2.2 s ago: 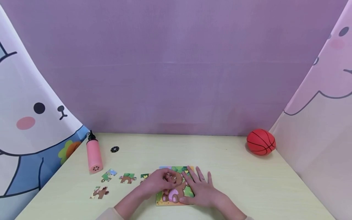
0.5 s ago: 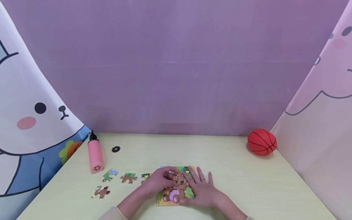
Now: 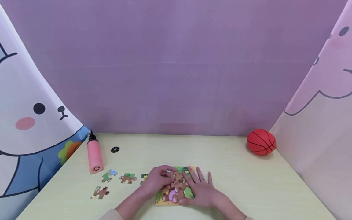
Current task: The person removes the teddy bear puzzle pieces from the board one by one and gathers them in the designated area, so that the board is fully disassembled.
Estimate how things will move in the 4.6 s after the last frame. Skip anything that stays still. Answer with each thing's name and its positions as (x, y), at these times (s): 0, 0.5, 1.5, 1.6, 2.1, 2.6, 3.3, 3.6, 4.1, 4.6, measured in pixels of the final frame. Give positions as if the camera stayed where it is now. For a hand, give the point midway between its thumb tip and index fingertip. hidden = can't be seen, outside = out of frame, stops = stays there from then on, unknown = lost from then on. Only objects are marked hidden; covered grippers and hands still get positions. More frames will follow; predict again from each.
brown bear face and chest puzzle piece: (177, 181) (169, 183) (138, 188) (135, 190) (123, 197) stops
left hand: (175, 176) (168, 175) (137, 182) (134, 183) (122, 189) (121, 191) (123, 188) (133, 186) (149, 186) (169, 185)

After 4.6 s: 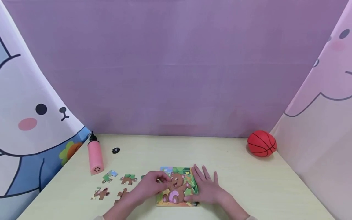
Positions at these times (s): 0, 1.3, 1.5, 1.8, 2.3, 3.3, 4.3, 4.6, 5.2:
bear paw and leaves edge puzzle piece: (189, 185) (189, 185) (189, 186) (190, 185) (189, 184) (184, 181) (152, 191) (145, 194) (143, 197)
left hand: (169, 185) (184, 185) (184, 185) (184, 183) (184, 182) (178, 177) (146, 186) (141, 190) (138, 192)

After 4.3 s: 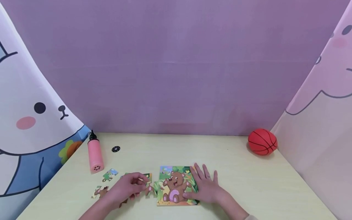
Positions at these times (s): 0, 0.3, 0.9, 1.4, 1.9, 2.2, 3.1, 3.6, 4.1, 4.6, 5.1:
bear paw and leaves edge puzzle piece: (152, 189) (146, 193) (143, 196) stops
yellow corner puzzle piece with bear foot: (166, 196) (166, 196) (166, 196) (166, 196) (166, 196) (166, 196) (166, 195) (166, 192) (156, 192) (138, 197) (121, 203)
left hand: (146, 185) (142, 188) (138, 191) (147, 188) (164, 192) (164, 195) (164, 193) (165, 186) (155, 184) (137, 188) (121, 194)

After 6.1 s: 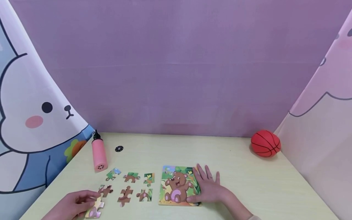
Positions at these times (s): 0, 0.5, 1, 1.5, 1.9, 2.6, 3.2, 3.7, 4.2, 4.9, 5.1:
pink belly and bear foot puzzle piece: (179, 196) (179, 196) (179, 196) (179, 196) (179, 196) (179, 196) (180, 196) (180, 194) (173, 192) (146, 199) (140, 201)
left hand: (97, 201) (95, 200) (115, 189) (140, 186) (160, 187) (174, 194) (174, 195) (174, 193) (167, 188) (141, 194) (133, 197)

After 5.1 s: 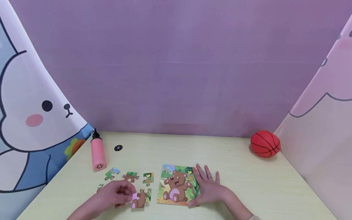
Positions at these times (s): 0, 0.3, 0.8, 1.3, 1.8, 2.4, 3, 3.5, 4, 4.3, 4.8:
pink belly and bear foot puzzle piece: (139, 200) (130, 204) (117, 211) (115, 213) stops
left hand: (132, 196) (124, 200) (113, 205) (112, 206) (123, 201) (142, 198) (161, 197) (175, 196) (185, 194) (189, 192) (190, 194)

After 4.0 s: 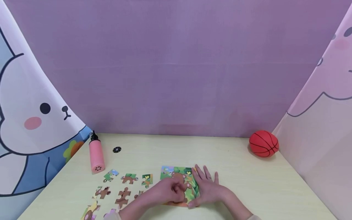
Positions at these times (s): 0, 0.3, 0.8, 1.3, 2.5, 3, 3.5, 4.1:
green leafy corner puzzle piece: (190, 196) (190, 196) (191, 195) (190, 195) (163, 198) (149, 207) (141, 213) (140, 214)
left hand: (184, 195) (188, 193) (189, 195) (189, 191) (161, 189) (149, 198) (139, 203) (139, 203)

